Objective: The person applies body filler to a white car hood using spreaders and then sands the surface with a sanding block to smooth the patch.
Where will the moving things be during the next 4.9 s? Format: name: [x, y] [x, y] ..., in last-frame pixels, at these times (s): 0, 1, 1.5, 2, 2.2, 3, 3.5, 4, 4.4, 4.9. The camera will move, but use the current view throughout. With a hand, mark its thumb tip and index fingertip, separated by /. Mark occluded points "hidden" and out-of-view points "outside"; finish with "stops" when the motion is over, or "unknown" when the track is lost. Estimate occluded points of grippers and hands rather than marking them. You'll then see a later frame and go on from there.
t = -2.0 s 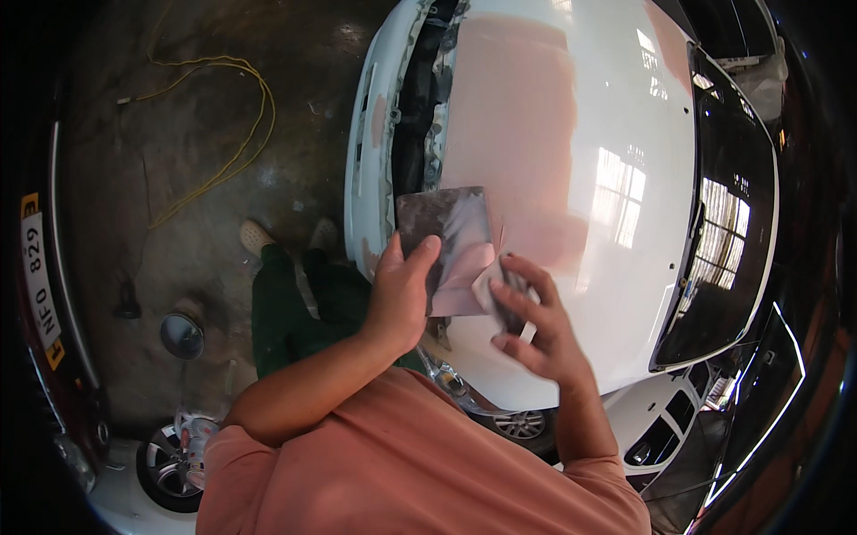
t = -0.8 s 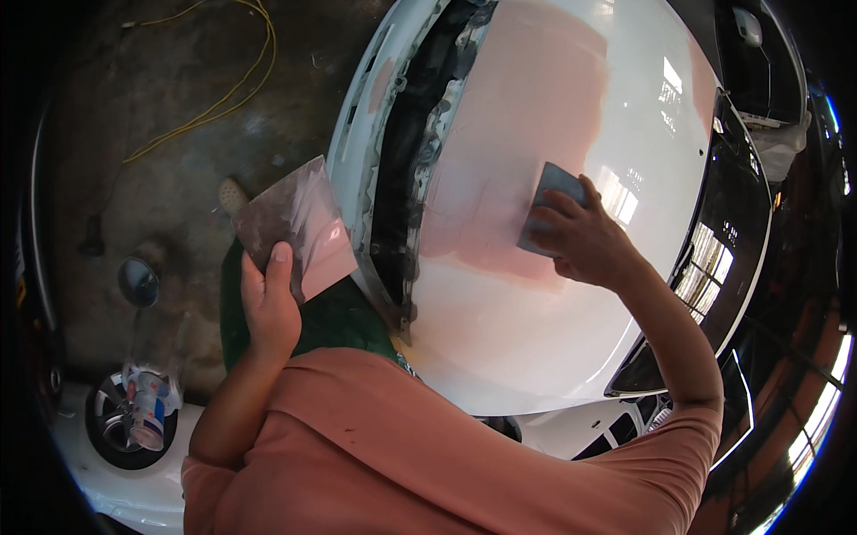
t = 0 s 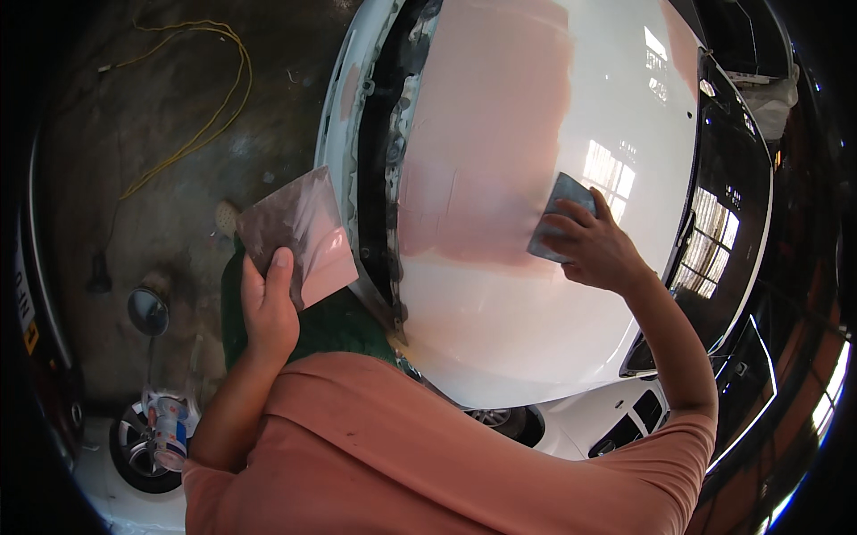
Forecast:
large metal plate with pink filler: [297, 239] [239, 247] [236, 257] [245, 244] [256, 238] [350, 232] [261, 215] [201, 222] [203, 293] [206, 311]
small metal filler spreader: [561, 218] [443, 174] [430, 178] [500, 207] [548, 228] [427, 287] [360, 264] [392, 268] [437, 228] [428, 220]
left hand: [281, 253]/[277, 220] [215, 258]/[216, 237] [212, 269]/[215, 248] [220, 253]/[228, 232] [228, 244]/[238, 225] [325, 212]/[344, 192] [241, 235]/[253, 202] [183, 266]/[175, 224] [187, 313]/[190, 296] [191, 332]/[189, 317]
right hand: [567, 263]/[547, 246] [457, 225]/[431, 204] [445, 224]/[420, 207] [520, 257]/[489, 236] [559, 273]/[535, 254] [429, 346]/[410, 279] [374, 315]/[335, 255] [402, 323]/[374, 286] [460, 274]/[430, 261] [447, 264]/[425, 254]

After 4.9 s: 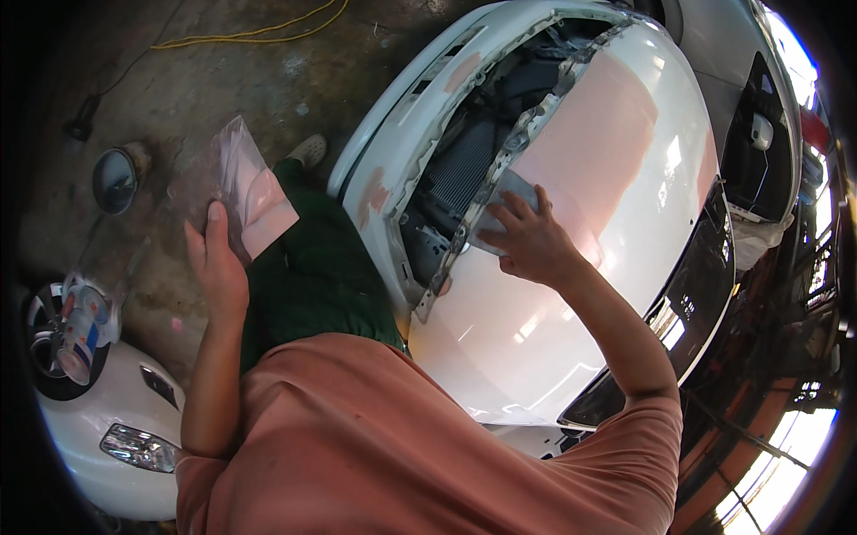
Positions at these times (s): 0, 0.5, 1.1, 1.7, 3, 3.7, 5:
large metal plate with pink filler: [237, 189] [275, 178] [255, 194] [286, 185] [294, 179] [277, 172] [323, 152]
small metal filler spreader: [505, 211] [572, 282] [504, 217] [583, 297] [569, 273] [527, 201] [597, 304]
left hand: [211, 202]/[201, 188] [250, 190]/[246, 168] [235, 208]/[219, 188] [264, 197]/[254, 172] [275, 186]/[261, 164] [255, 176]/[245, 163] [308, 151]/[282, 139]
right hand: [504, 256]/[489, 240] [565, 322]/[556, 299] [501, 262]/[488, 237] [577, 332]/[568, 309] [564, 311]/[553, 290] [524, 248]/[506, 221] [588, 339]/[583, 313]

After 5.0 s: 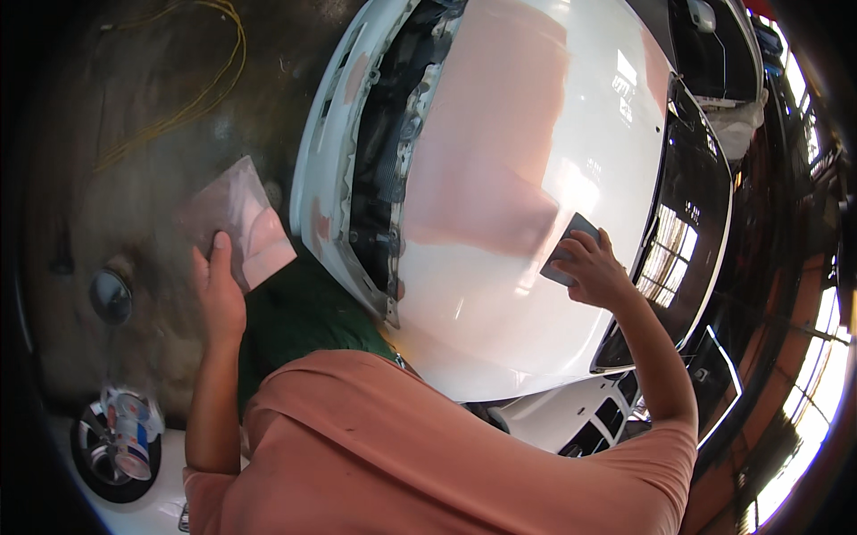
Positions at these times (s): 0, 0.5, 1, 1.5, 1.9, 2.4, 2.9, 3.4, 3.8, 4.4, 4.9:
large metal plate with pink filler: [237, 223] [238, 191] [228, 47] outside outside outside outside [572, 39] outside outside [452, 13]
small metal filler spreader: [570, 249] [460, 263] [305, 134] [516, 213] [527, 250] [516, 253] [558, 58] [491, 31] [548, 220] [398, 125] outside
left hand: [218, 234]/[207, 225] [189, 179]/[208, 152] [209, 14]/[236, 13] unknown
right hand: [573, 287]/[557, 263] [523, 297]/[481, 230] [286, 207]/[279, 112] [494, 224]/[519, 219] [514, 252]/[524, 259] [527, 236]/[524, 251] [546, 45]/[568, 64] [453, 24]/[519, 47] [535, 220]/[550, 223] [378, 112]/[417, 121] outside/[431, 0]

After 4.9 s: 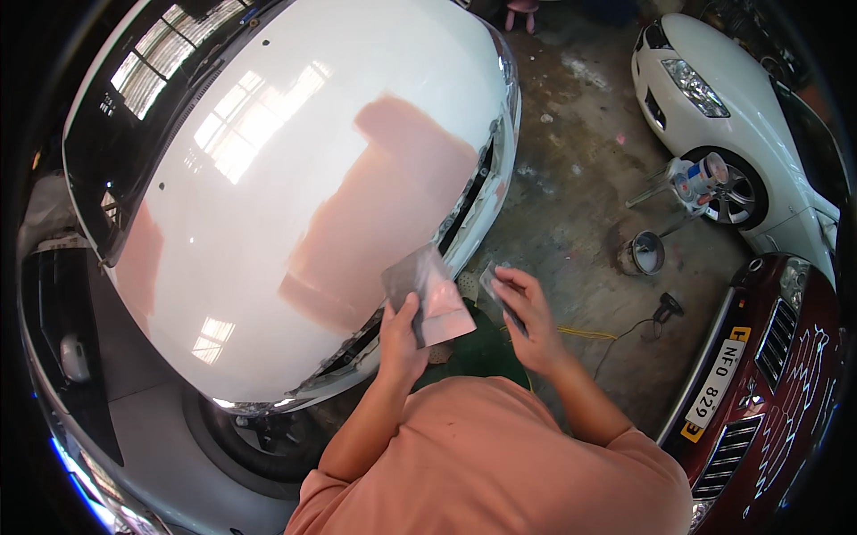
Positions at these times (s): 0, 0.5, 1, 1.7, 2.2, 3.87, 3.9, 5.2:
large metal plate with pink filler: [427, 297] [368, 299] [339, 333] [514, 336] [564, 349] [559, 346] [559, 346] [532, 302]
small metal filler spreader: [502, 297] [503, 315] [507, 143] [445, 197] [431, 217] [453, 193] [452, 192] [567, 235]
left hand: [412, 295]/[410, 279] [348, 306]/[338, 276] [310, 352]/[311, 328] [524, 353]/[508, 357] [578, 363]/[565, 364] [572, 357]/[559, 359] [572, 357]/[559, 359] [539, 317]/[522, 314]
right hand: [500, 317]/[491, 286] [518, 331]/[509, 304] [515, 161]/[513, 147] [449, 181]/[424, 199] [423, 212]/[403, 239] [450, 176]/[436, 205] [451, 174]/[437, 203] [565, 234]/[558, 261]

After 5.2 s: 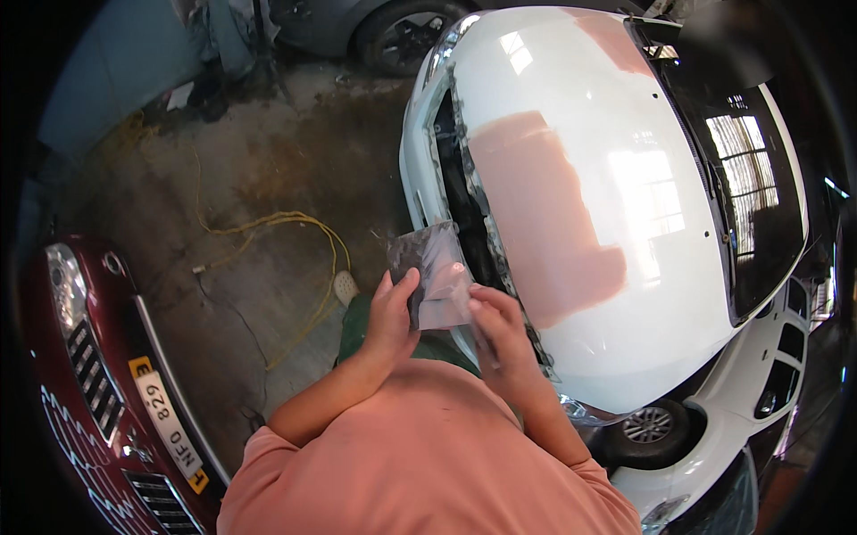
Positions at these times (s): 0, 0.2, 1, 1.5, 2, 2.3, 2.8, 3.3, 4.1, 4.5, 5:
large metal plate with pink filler: [430, 274] [407, 259] [242, 101] [232, 102] [261, 48] [250, 35] [325, 131] [322, 168] [320, 184] [320, 191] [328, 187]
small metal filler spreader: [479, 334] [442, 291] [290, 163] [350, 180] [307, 94] [392, 148] [567, 123] [496, 135] [505, 135] [487, 144] [504, 130]
left hand: [415, 270]/[422, 261] [387, 258]/[391, 245] [224, 110]/[226, 98] [200, 94]/[217, 85] [238, 64]/[241, 43] [229, 42]/[228, 37] [312, 127]/[304, 131] [311, 161]/[301, 176] [310, 181]/[301, 192] [309, 188]/[303, 198] [316, 185]/[310, 194]
right hand: [472, 339]/[472, 306] [451, 316]/[436, 289] [296, 204]/[271, 168] [355, 208]/[336, 169] [305, 135]/[271, 89] [386, 163]/[398, 136] [614, 119]/[577, 109] [511, 149]/[498, 154] [523, 146]/[511, 152] [507, 158]/[490, 161] [523, 142]/[509, 146]

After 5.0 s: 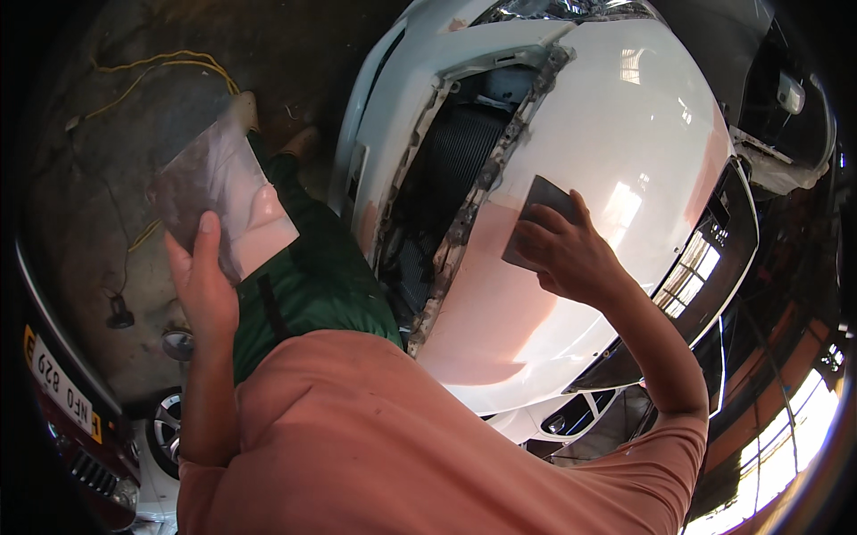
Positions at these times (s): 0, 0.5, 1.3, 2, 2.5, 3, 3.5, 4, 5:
large metal plate with pink filler: [224, 198] [229, 194] [299, 202] [453, 208] [471, 188] [364, 193] [340, 188] [331, 170] [551, 88]
small metal filler spreader: [541, 223] [529, 213] [573, 234] [564, 277] [561, 274] [569, 247] [577, 248] [557, 268] [540, 359]
left hand: [200, 216]/[192, 189] [203, 209]/[196, 180] [265, 204]/[267, 175] [435, 204]/[441, 189] [445, 216]/[445, 174] [337, 207]/[340, 173] [313, 205]/[315, 159] [291, 179]/[307, 129] [578, 73]/[567, 30]
right hand: [545, 268]/[528, 254] [535, 260]/[514, 240] [569, 283]/[550, 263] [524, 329]/[538, 281] [532, 311]/[542, 277] [539, 273]/[553, 241] [549, 260]/[567, 235] [524, 287]/[543, 262] [450, 365]/[595, 406]

